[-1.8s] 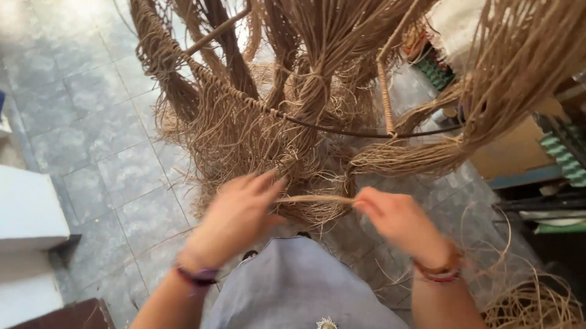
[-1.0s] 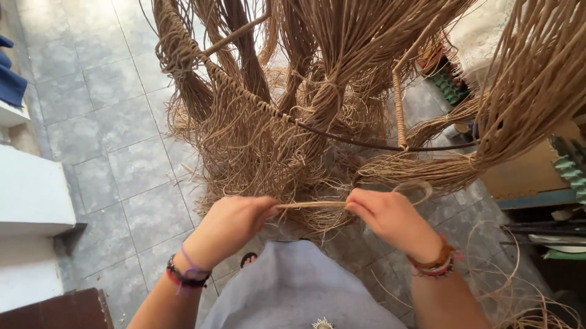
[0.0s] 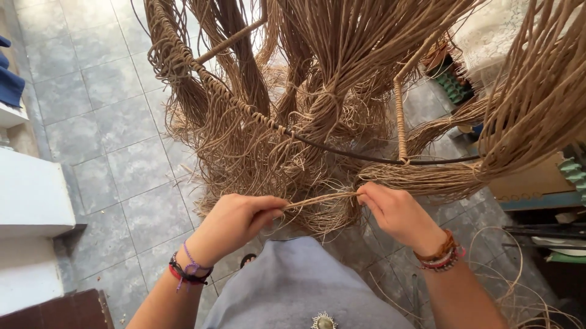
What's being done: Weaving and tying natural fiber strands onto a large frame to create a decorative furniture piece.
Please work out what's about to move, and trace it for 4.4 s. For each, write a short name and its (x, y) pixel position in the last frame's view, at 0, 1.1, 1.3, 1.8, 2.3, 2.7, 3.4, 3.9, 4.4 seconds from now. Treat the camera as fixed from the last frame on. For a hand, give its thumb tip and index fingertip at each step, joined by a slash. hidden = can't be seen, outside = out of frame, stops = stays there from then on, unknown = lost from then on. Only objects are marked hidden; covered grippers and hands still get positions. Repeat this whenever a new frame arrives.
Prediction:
tan fiber strand: (320, 198) (345, 183) (348, 188) (334, 178) (346, 166) (345, 171) (345, 176) (337, 173) (331, 169)
left hand: (279, 211)/(287, 208) (341, 234)/(327, 231) (357, 180)/(350, 177) (319, 164)/(324, 168) (276, 157)/(270, 156) (299, 150)/(316, 140) (329, 165)/(340, 153) (287, 159)/(303, 150) (209, 153)/(222, 141)
right hand: (361, 194)/(362, 202) (349, 203)/(336, 186) (347, 194)/(353, 197) (343, 190)/(340, 186) (350, 184)/(344, 192) (345, 190)/(341, 196) (343, 196)/(336, 198) (336, 196)/(328, 197) (330, 196)/(322, 197)

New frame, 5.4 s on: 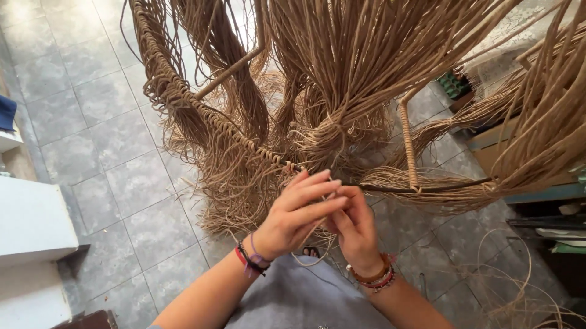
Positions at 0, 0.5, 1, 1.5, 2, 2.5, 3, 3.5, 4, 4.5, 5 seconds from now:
tan fiber strand: (328, 194) (253, 167) (241, 152) (304, 187) (291, 176) (282, 215) hidden hidden hidden hidden hidden
left hand: (321, 216)/(341, 201) (285, 127)/(281, 159) (272, 118)/(274, 151) (272, 199)/(266, 224) (280, 205)/(276, 221) (285, 215)/(297, 197) (385, 313)/(395, 319) outside outside outside outside
right hand: (337, 208)/(332, 197) (326, 210)/(316, 208) (324, 214)/(315, 217) (328, 200)/(332, 178) (309, 173)/(347, 191) (290, 168)/(299, 172) outside/(395, 312) outside outside outside outside

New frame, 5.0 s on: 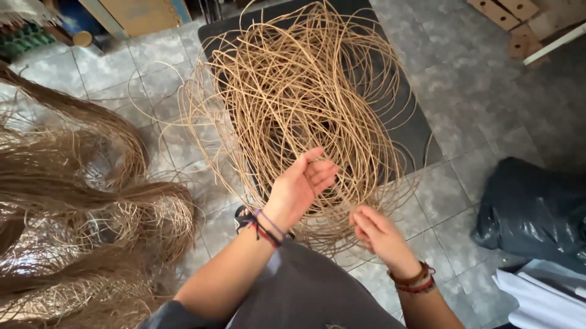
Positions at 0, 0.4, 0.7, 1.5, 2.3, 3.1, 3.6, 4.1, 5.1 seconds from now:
tan fiber strand: (341, 190) (325, 165) (332, 181) (362, 194) (353, 224) (291, 270) outside outside outside
left hand: (303, 155)/(322, 148) (359, 220)/(356, 236) (296, 140)/(308, 145) (356, 201)/(358, 203) (356, 226)/(362, 237) (278, 265)/(294, 279) outside outside outside
right hand: (357, 213)/(352, 222) (340, 182)/(327, 171) (364, 204)/(354, 214) (358, 207)/(351, 210) (366, 239)/(361, 255) (325, 292)/(308, 301) outside outside outside

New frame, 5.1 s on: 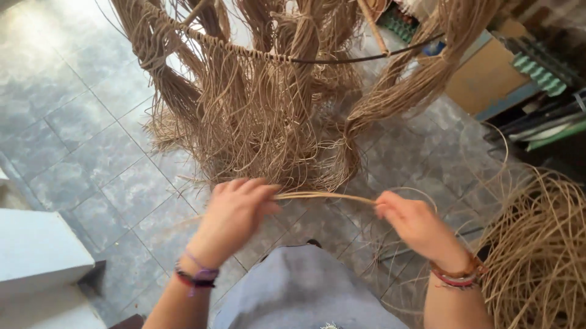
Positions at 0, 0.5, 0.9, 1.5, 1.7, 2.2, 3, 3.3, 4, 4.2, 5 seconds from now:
tan fiber strand: (322, 195) (333, 182) (326, 164) (328, 139) (333, 129) (334, 105) (339, 74) (340, 78) (346, 79) (339, 84) (343, 91)
left hand: (272, 206)/(278, 190) (321, 209)/(308, 156) (282, 190)/(282, 169) (336, 152)/(331, 111) (313, 130)/(317, 128) (320, 124)/(316, 112) (328, 97)/(323, 103) (358, 102)/(349, 107) (342, 92)/(345, 84) (288, 87)/(289, 91) (335, 71)/(340, 64)
right hand: (385, 208)/(378, 213) (365, 180)/(368, 189) (371, 156)/(377, 166) (329, 144)/(339, 148) (351, 121)/(359, 136) (357, 89)/(352, 99) (353, 80)/(354, 56) (351, 110)/(342, 104) (346, 97)/(343, 99) (348, 98)/(343, 105) (347, 100)/(346, 108)

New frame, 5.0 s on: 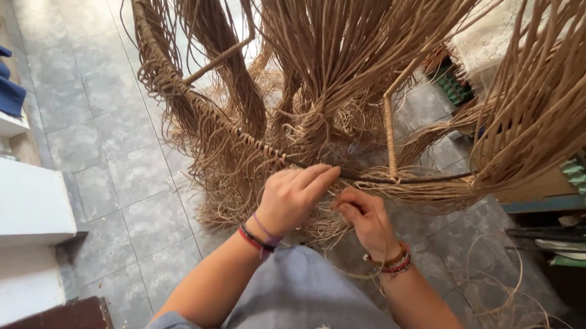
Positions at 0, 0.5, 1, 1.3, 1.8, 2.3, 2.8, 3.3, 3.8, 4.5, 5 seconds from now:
tan fiber strand: (333, 196) (332, 187) (335, 193) (330, 189) (335, 196) (333, 201) (323, 191) (324, 192) (317, 186) (245, 220) (231, 202)
left hand: (327, 179)/(336, 173) (316, 175)/(325, 170) (334, 167)/(331, 166) (291, 185)/(306, 177) (308, 184)/(324, 173) (312, 183)/(326, 175) (278, 182)/(290, 171) (244, 190)/(256, 178) (300, 159)/(314, 185) (263, 103)/(276, 142) (262, 100)/(272, 133)
right hand: (339, 201)/(335, 208) (336, 203)/(331, 208) (340, 204)/(332, 207) (340, 204)/(335, 199) (332, 203)/(328, 205) (328, 204)/(323, 205) (331, 202)/(322, 202) (328, 202)/(320, 199) (332, 194)/(324, 189) (327, 199)/(313, 193) (321, 204)/(313, 198)

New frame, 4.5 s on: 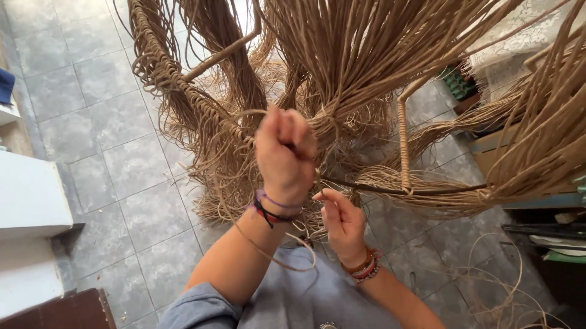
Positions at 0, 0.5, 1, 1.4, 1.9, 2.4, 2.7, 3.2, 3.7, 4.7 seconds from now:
tan fiber strand: (245, 224) (231, 204) (306, 189) (303, 184) (299, 178) hidden hidden hidden hidden hidden
left hand: (267, 102)/(279, 143) (265, 98)/(275, 134) (257, 130)/(276, 164) (262, 181)/(265, 217) (294, 208)/(283, 223) (269, 218)/(296, 214) (376, 323)/outside outside outside outside
right hand: (330, 201)/(315, 194) (323, 204)/(315, 198) (315, 206)/(309, 215) (302, 223)/(310, 229) (316, 177)/(329, 181) (331, 199)/(332, 169) outside/(406, 327) outside outside outside

